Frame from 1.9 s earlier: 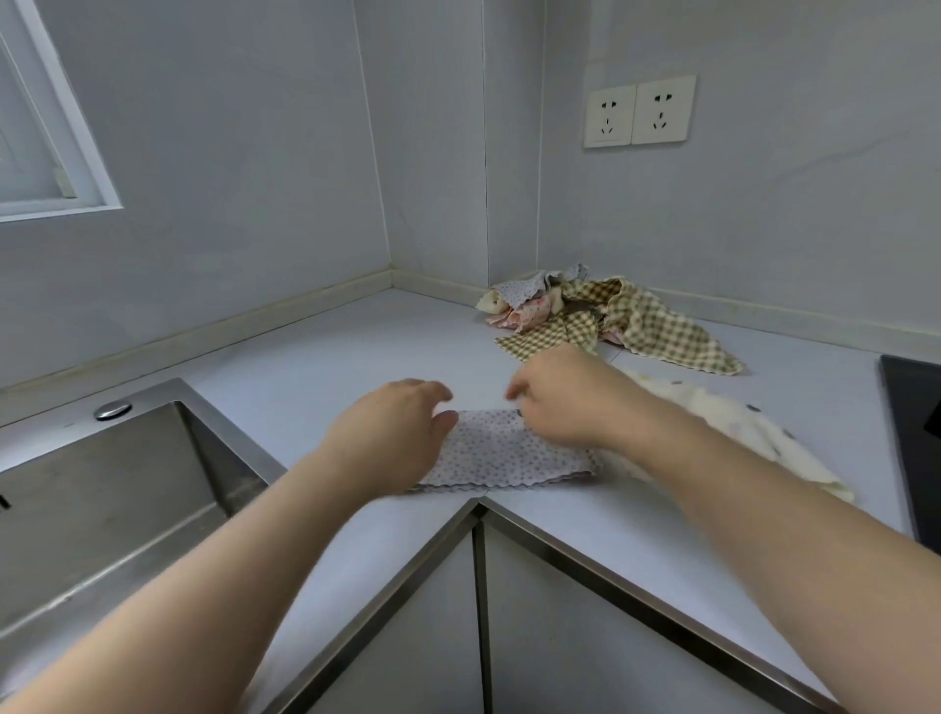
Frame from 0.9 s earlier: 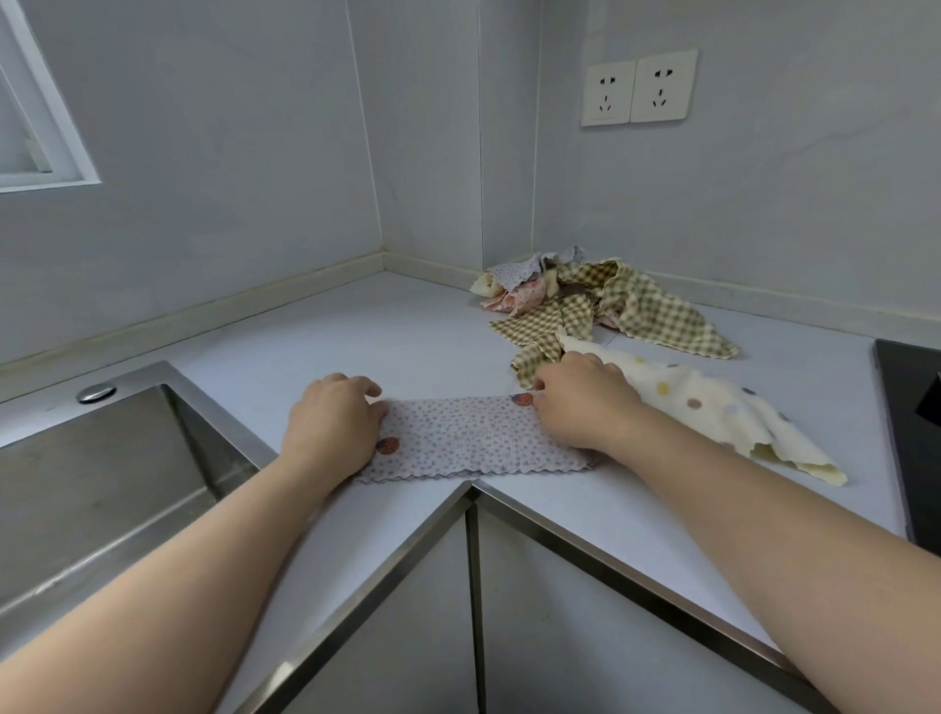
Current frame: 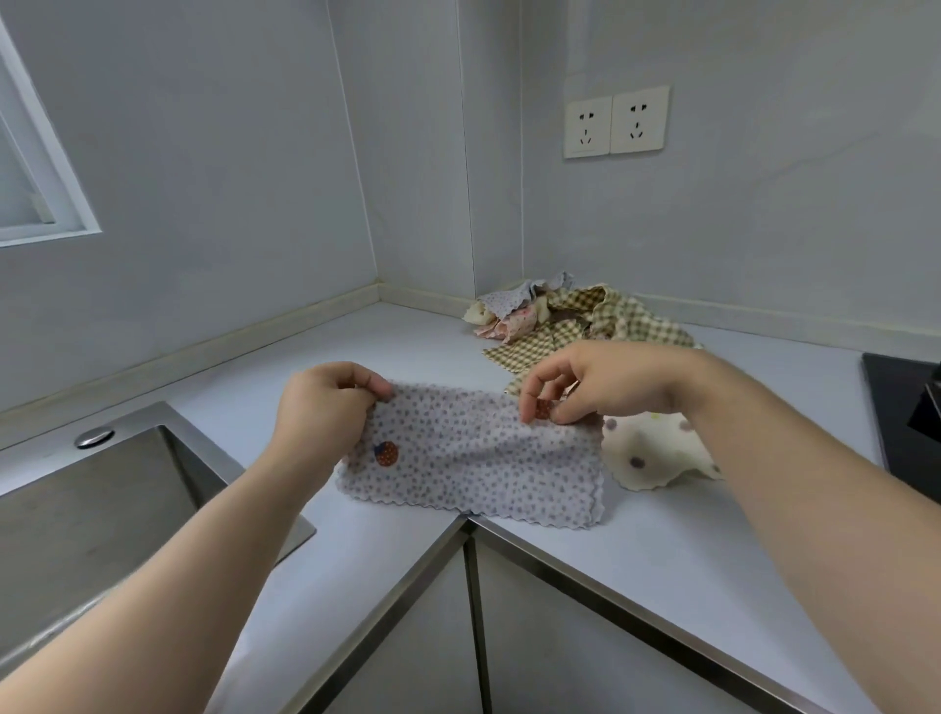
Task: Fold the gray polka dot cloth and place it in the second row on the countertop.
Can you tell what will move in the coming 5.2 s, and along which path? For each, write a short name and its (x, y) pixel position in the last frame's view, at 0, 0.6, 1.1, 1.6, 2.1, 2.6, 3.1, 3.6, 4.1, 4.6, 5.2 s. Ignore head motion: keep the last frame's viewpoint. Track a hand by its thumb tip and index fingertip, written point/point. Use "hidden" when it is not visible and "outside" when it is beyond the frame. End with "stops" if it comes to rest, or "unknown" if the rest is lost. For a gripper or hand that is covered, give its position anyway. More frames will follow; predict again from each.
gray dotted cloth: (473, 453) (482, 413) (464, 427) (472, 467) (450, 450) (452, 412) (434, 420) (407, 423) (370, 432) (393, 420) (384, 419)
left hand: (355, 398)/(389, 394) (440, 329)/(452, 327) (453, 354)/(465, 345) (437, 392)/(454, 384) (412, 390)/(422, 383) (399, 358)/(400, 332) (385, 352)/(384, 374) (363, 329)/(351, 346) (330, 370)/(331, 392) (328, 351)/(338, 375) (308, 345)/(317, 363)
right hand: (560, 417)/(527, 424) (491, 387)/(498, 388) (474, 380)/(477, 381) (469, 428)/(448, 410) (480, 428)/(456, 391) (486, 367)/(488, 330) (488, 380)/(482, 340) (465, 399)/(472, 369) (379, 493)/(409, 402) (426, 448)/(433, 394) (452, 457)/(443, 389)

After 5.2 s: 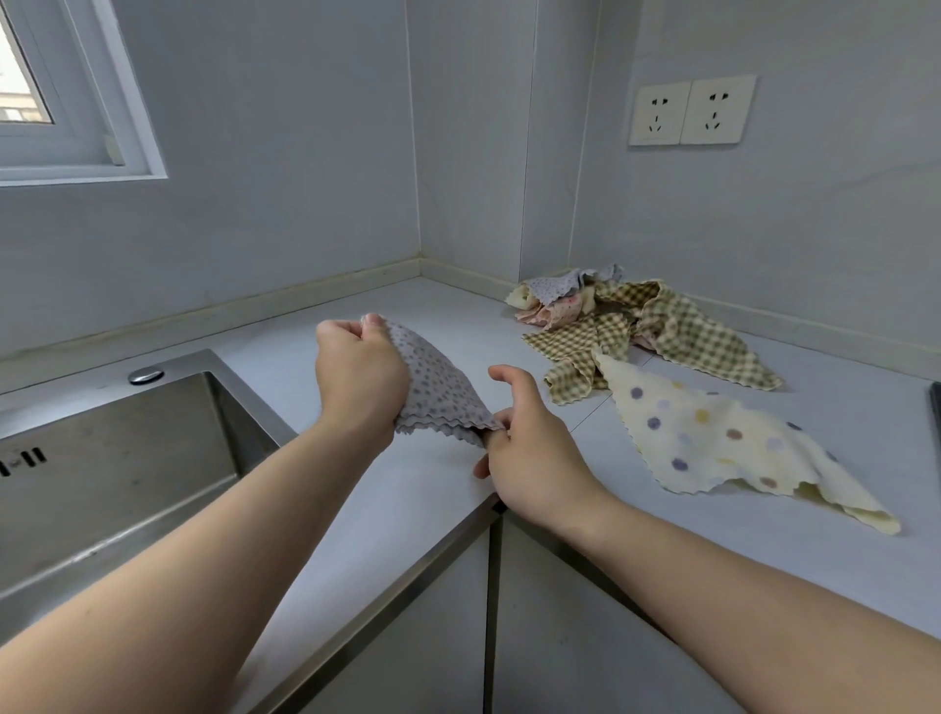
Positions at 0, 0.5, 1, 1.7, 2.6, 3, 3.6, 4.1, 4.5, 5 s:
gray dotted cloth: (432, 389) (436, 386) (508, 414) outside hidden hidden hidden hidden hidden hidden
left hand: (362, 307)/(368, 326) (396, 289)/(396, 308) (461, 325)/(456, 342) outside unknown
right hand: (493, 435)/(490, 366) (490, 407)/(473, 399) (570, 350)/(530, 385) outside unknown

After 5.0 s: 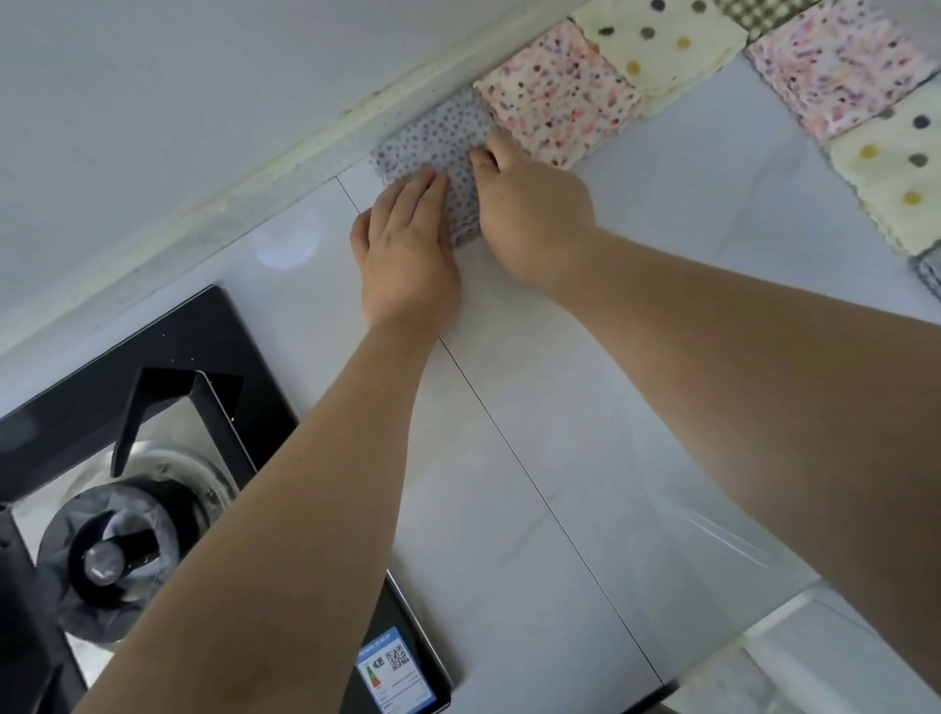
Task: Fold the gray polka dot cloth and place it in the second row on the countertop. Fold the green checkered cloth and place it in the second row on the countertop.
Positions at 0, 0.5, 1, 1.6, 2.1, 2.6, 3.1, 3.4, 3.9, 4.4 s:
gray dotted cloth: (438, 159) (455, 172) (455, 172) hidden hidden hidden hidden hidden hidden hidden
left hand: (428, 221)/(432, 179) (429, 282)/(451, 234) outside outside outside outside outside outside outside outside
right hand: (500, 182)/(489, 157) (581, 332)/(565, 295) outside outside outside outside outside outside outside outside

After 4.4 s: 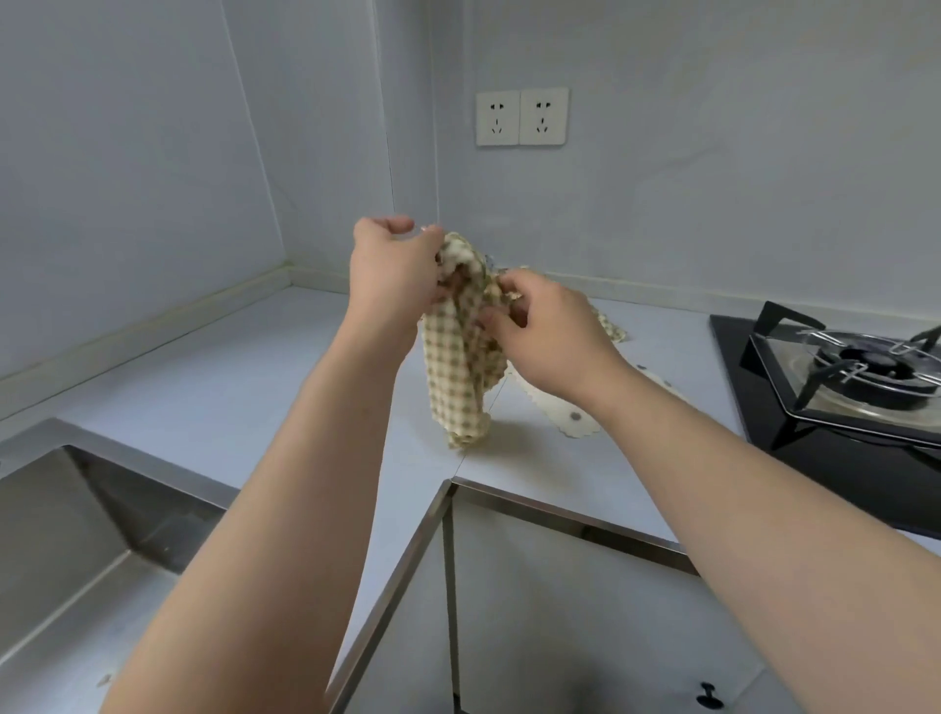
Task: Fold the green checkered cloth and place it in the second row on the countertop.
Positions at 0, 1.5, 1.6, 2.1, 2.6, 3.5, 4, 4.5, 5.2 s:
green checkered cloth: (462, 342) (467, 410) (462, 411) (448, 407) (452, 418) (462, 418) (438, 425) (441, 425) (457, 401)
left hand: (429, 226)/(414, 224) (391, 340)/(386, 342) (385, 342)/(382, 340) (377, 378)/(385, 367) (368, 443)/(382, 442) (425, 396)/(417, 385) (405, 404)/(379, 383) (364, 388)/(364, 387) (387, 337)/(411, 335)
right hand: (482, 302)/(486, 307) (535, 328)/(544, 326) (532, 333)/(531, 342) (525, 370)/(516, 367) (529, 428)/(521, 430) (510, 430)/(521, 434) (471, 402)/(482, 380) (501, 386)/(497, 383) (545, 373)/(504, 396)

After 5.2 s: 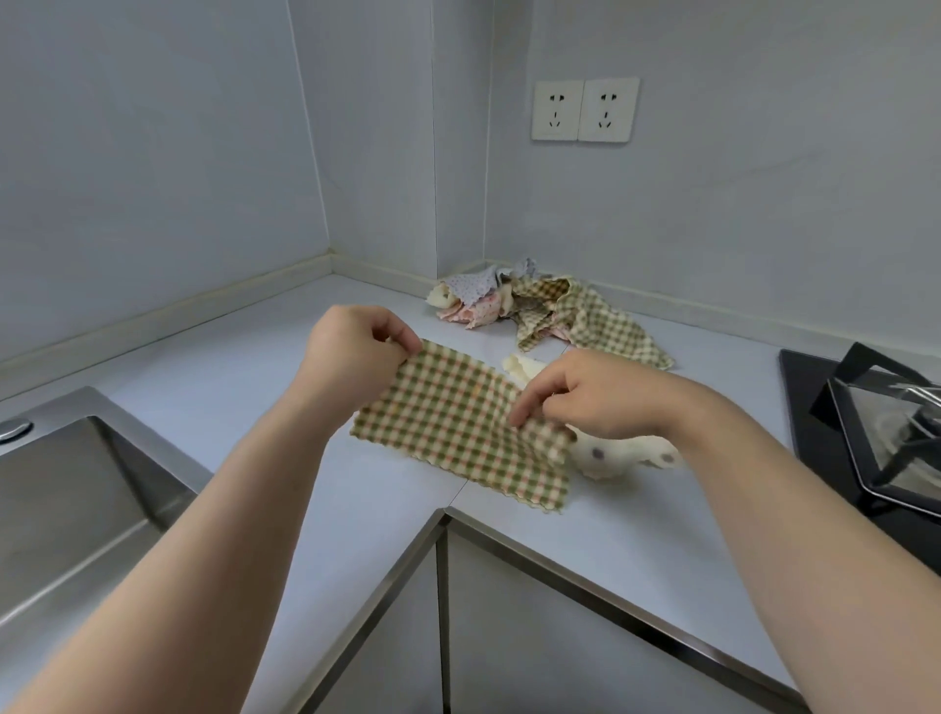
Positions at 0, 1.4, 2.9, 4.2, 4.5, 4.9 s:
green checkered cloth: (466, 421) (487, 427) hidden hidden hidden hidden
left hand: (394, 347)/(417, 348) (487, 345)/(488, 330) unknown
right hand: (562, 407)/(511, 429) (527, 443)/(591, 429) unknown

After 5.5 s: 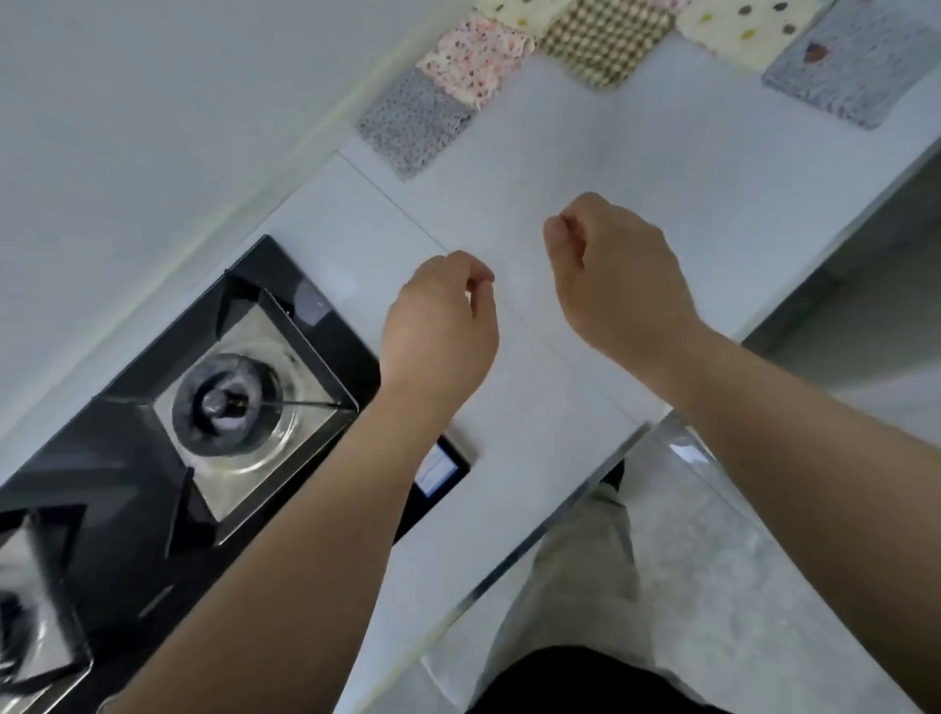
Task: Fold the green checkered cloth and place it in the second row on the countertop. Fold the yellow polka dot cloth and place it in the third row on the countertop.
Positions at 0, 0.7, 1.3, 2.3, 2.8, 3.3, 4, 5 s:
left hand: (478, 281)/(486, 277) outside outside outside outside outside outside outside
right hand: (558, 217)/(567, 243) outside outside outside outside outside outside outside

